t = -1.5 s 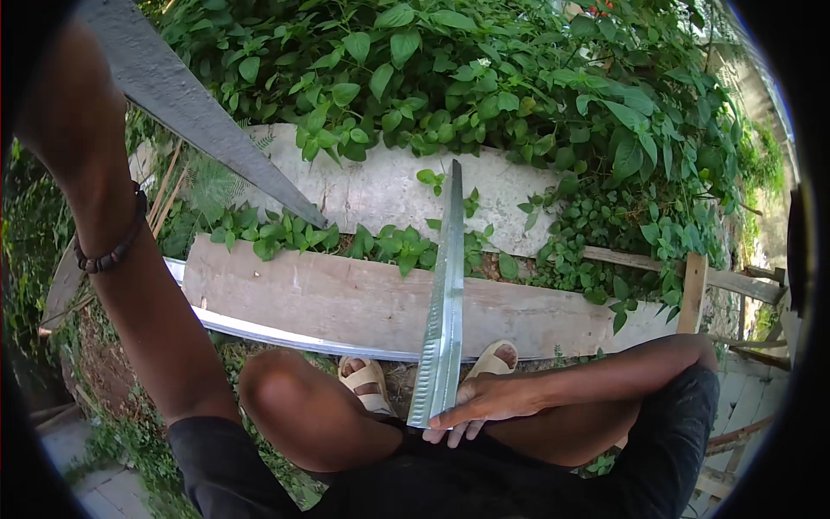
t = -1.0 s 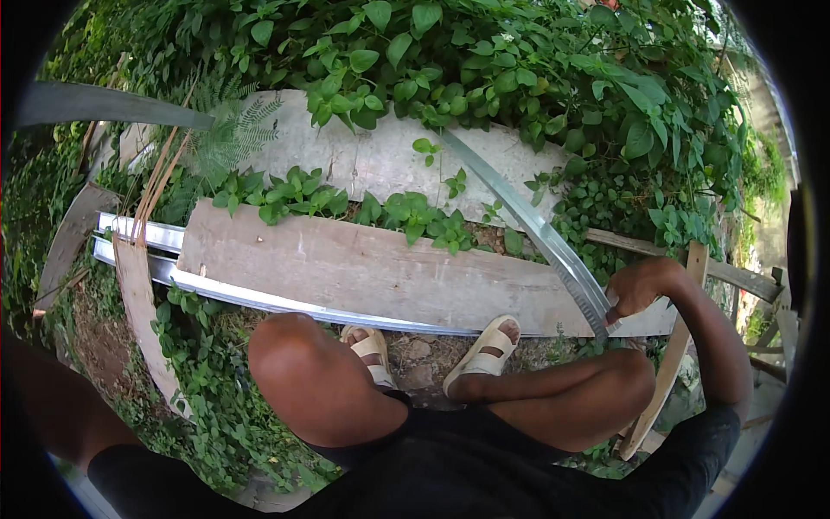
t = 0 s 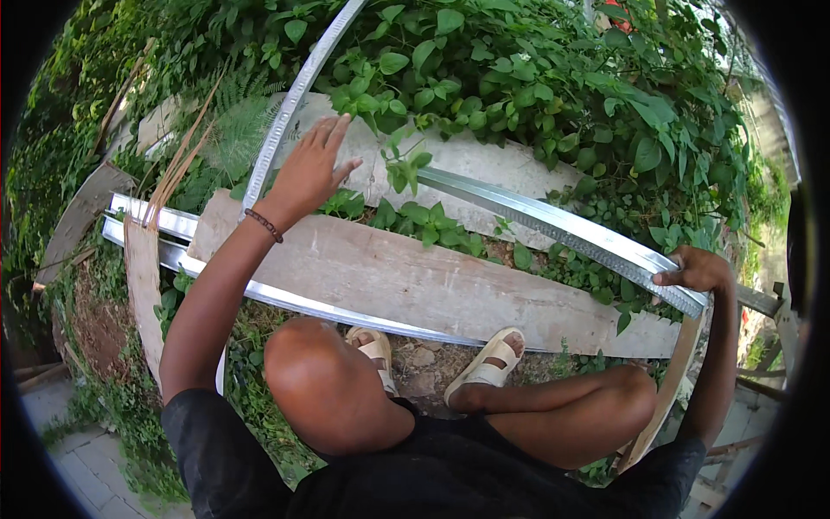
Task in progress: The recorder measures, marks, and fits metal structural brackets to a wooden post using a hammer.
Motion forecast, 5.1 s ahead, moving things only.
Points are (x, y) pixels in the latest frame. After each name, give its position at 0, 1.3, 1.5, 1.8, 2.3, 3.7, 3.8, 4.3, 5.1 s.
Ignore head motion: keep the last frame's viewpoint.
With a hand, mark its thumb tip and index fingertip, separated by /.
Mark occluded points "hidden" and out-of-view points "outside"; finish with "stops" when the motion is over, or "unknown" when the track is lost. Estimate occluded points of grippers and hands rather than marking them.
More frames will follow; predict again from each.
short ribbed metal bracket: (577, 234) (443, 288) (449, 294) (459, 307) (474, 311) (506, 326) (508, 326) (508, 323) (516, 327)
left hand: (361, 160)/(348, 114) (458, 297)/(437, 286) (464, 305)/(443, 295) (471, 313)/(453, 307) (463, 314)/(443, 306) (458, 330)/(446, 322) (461, 327)/(449, 319) (458, 328)/(447, 318) (455, 323)/(446, 317)
right hand: (662, 285)/(668, 279) (482, 306)/(486, 299) (484, 310)/(490, 305) (475, 312)/(484, 310) (478, 314)/(480, 308) (467, 329)/(468, 321) stops

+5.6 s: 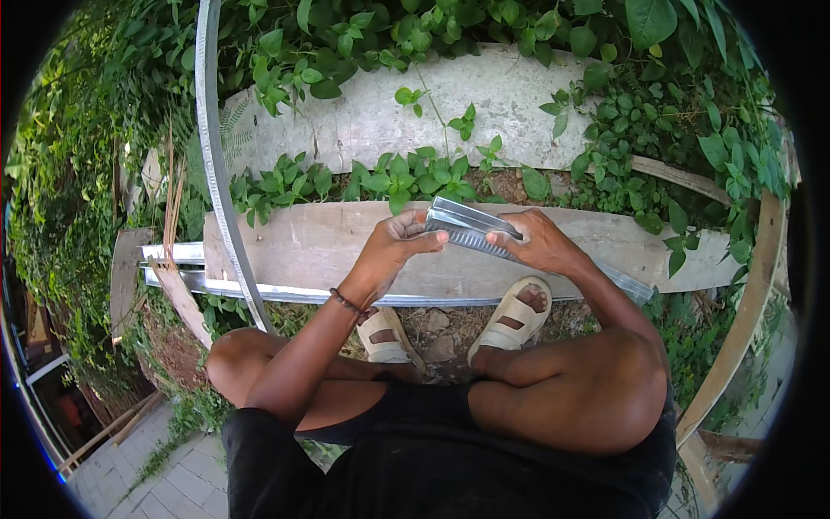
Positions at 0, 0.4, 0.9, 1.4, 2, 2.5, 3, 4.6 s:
short ribbed metal bracket: (538, 248) (498, 241) (498, 245) (494, 225) (454, 209) (437, 209) (428, 201) (470, 94)
left hand: (447, 237)/(442, 220) (431, 196)/(439, 201) (413, 179)/(421, 177) (421, 171)/(448, 182) (329, 135)/(365, 147) (342, 121)/(350, 147) (350, 130)/(382, 115) (348, 59)/(400, 74)
right hand: (486, 241)/(489, 232) (478, 232)/(477, 215) (483, 234)/(491, 232) (484, 227)/(504, 219) (498, 248)/(501, 232) (495, 253)/(488, 259) (490, 248)/(482, 244) (535, 161)/(539, 157)

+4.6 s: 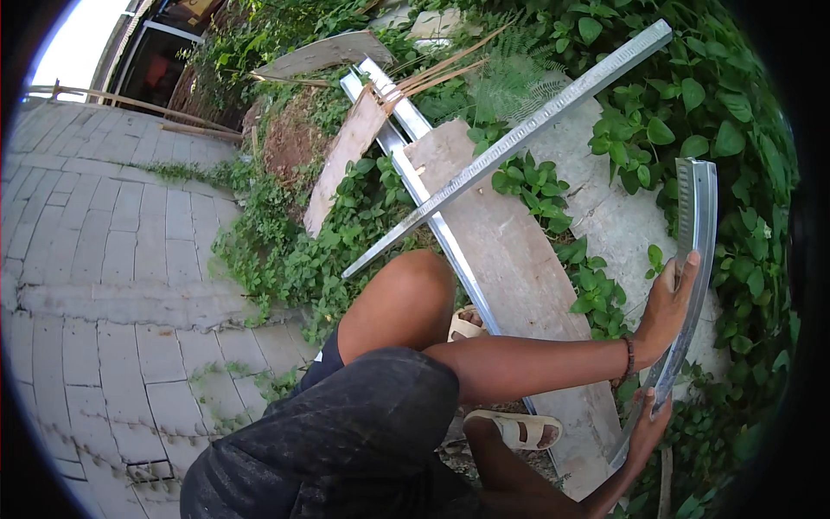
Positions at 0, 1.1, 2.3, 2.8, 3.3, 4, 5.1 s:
short ribbed metal bracket: (683, 331) hidden outside outside outside (257, 34) (236, 80)
left hand: (689, 252)/(685, 284) (193, 407)/(206, 417) (97, 413)/(81, 401) (182, 296)/(185, 311) (131, 203)/(115, 208) (120, 226)/(100, 226) (193, 168)/(189, 175)

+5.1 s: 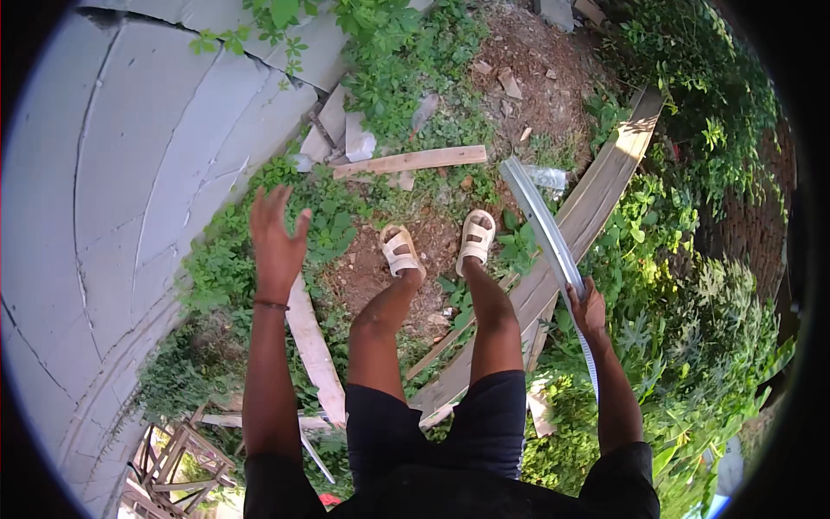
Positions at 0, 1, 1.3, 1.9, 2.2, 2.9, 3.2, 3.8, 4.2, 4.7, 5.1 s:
short ribbed metal bracket: (568, 272) (494, 134) (498, 147) (511, 144) (508, 144) (499, 145) (495, 148) (490, 130) (484, 105) (461, 101) (449, 111)
short wooden post: (410, 161) (462, 142) (456, 147) (478, 136) (470, 140) (471, 149) (467, 151) (467, 139) (374, 94) (370, 109) (383, 100)
left hand: (300, 214)/(279, 190) (482, 147)/(474, 124) (482, 155)/(472, 130) (479, 129)/(469, 124) (469, 131)/(459, 123) (466, 145)/(462, 138) (461, 145)/(457, 137) (483, 129)/(467, 130) (496, 98)/(446, 75) (458, 87)/(404, 87) (431, 91)/(399, 88)
right hand: (572, 286)/(583, 282) (508, 162)/(519, 158) (519, 177)/(527, 161) (543, 176)/(550, 155) (517, 147)/(526, 126) (480, 155)/(505, 135) (478, 158)/(486, 132) (486, 144)/(490, 115) (486, 98)/(468, 99) (459, 99)/(452, 102) (435, 119)/(438, 108)

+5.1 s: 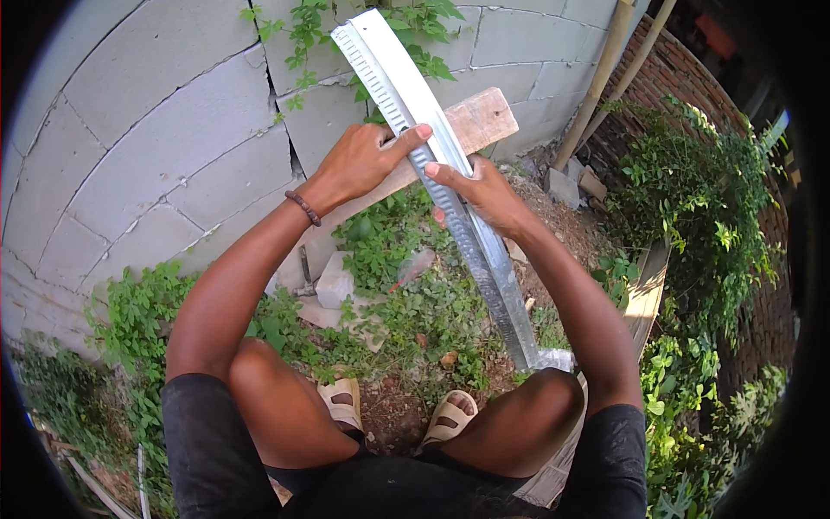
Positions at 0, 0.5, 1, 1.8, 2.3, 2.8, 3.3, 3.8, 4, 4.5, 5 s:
short ribbed metal bracket: (447, 182) (415, 191) (442, 198) (519, 329) (435, 237) (211, 364) outside (241, 455) (288, 400) (356, 391) (360, 385)
short wooden post: (376, 184) (323, 196) (360, 213) (460, 318) (391, 230) (132, 443) hidden outside (261, 464) (313, 452) (311, 449)
claw hammer: (305, 263) (305, 263) (305, 263) (305, 263) (305, 263) (305, 263) (327, 277) (273, 237) (258, 235) (306, 359) (354, 368)
left hand: (429, 133)/(396, 160) (382, 138)/(365, 167) (396, 134)/(364, 174) (520, 299)/(485, 311) (398, 185)/(363, 219) (81, 416)/(90, 384) unknown
right hand: (427, 165)/(435, 182) (382, 173)/(401, 184) (408, 186)/(424, 180) (519, 345)/(528, 347) (472, 259)/(473, 247) (307, 250)/(295, 244) (332, 273)/(331, 269) (287, 237)/(302, 227) (276, 236)/(292, 222) (317, 367)/(330, 353) (367, 375)/(379, 362)

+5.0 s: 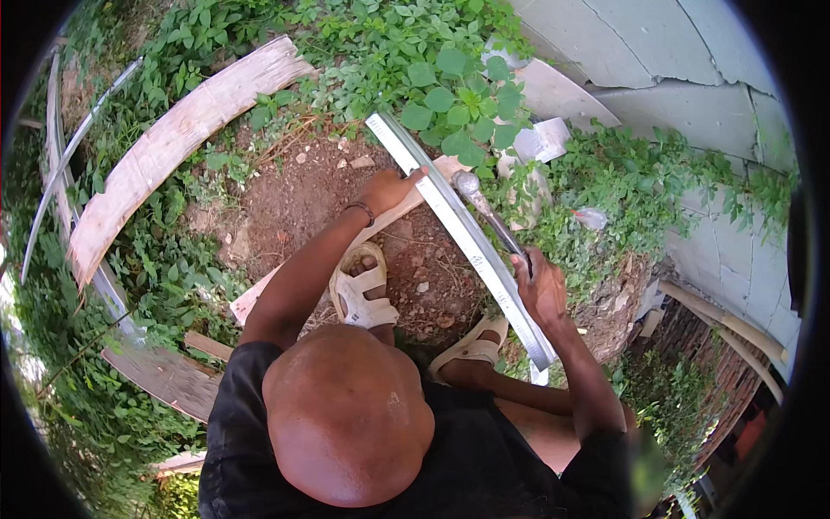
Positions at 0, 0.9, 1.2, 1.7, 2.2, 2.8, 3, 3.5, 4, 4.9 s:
short ribbed metal bracket: (463, 231) (461, 236) (447, 245) (445, 236) (443, 247) (444, 237) (450, 242) stops
short wooden post: (353, 234) (389, 225) (382, 226) (357, 235) stops
claw hammer: (493, 223) (488, 255) (503, 242) (470, 231) (461, 244) (461, 231) (493, 230) (469, 210) (463, 217) (451, 228)
left hand: (427, 171)/(393, 196) (418, 186)/(402, 182) (431, 182)/(422, 173) (429, 188)/(389, 142) (413, 167)/(388, 139) (427, 170)/(410, 153) (423, 173)/(407, 159) (421, 176)/(409, 164) (426, 176)/(419, 175) (418, 175)/(411, 179)
right hand: (514, 257)/(523, 254) (495, 292)/(507, 290) (506, 276)/(514, 282) (481, 264)/(487, 273) (472, 267)/(482, 261) (470, 252)/(481, 254) (483, 251)/(488, 256) (475, 237)/(484, 244) (473, 236)/(485, 231) (460, 244)/(470, 252)

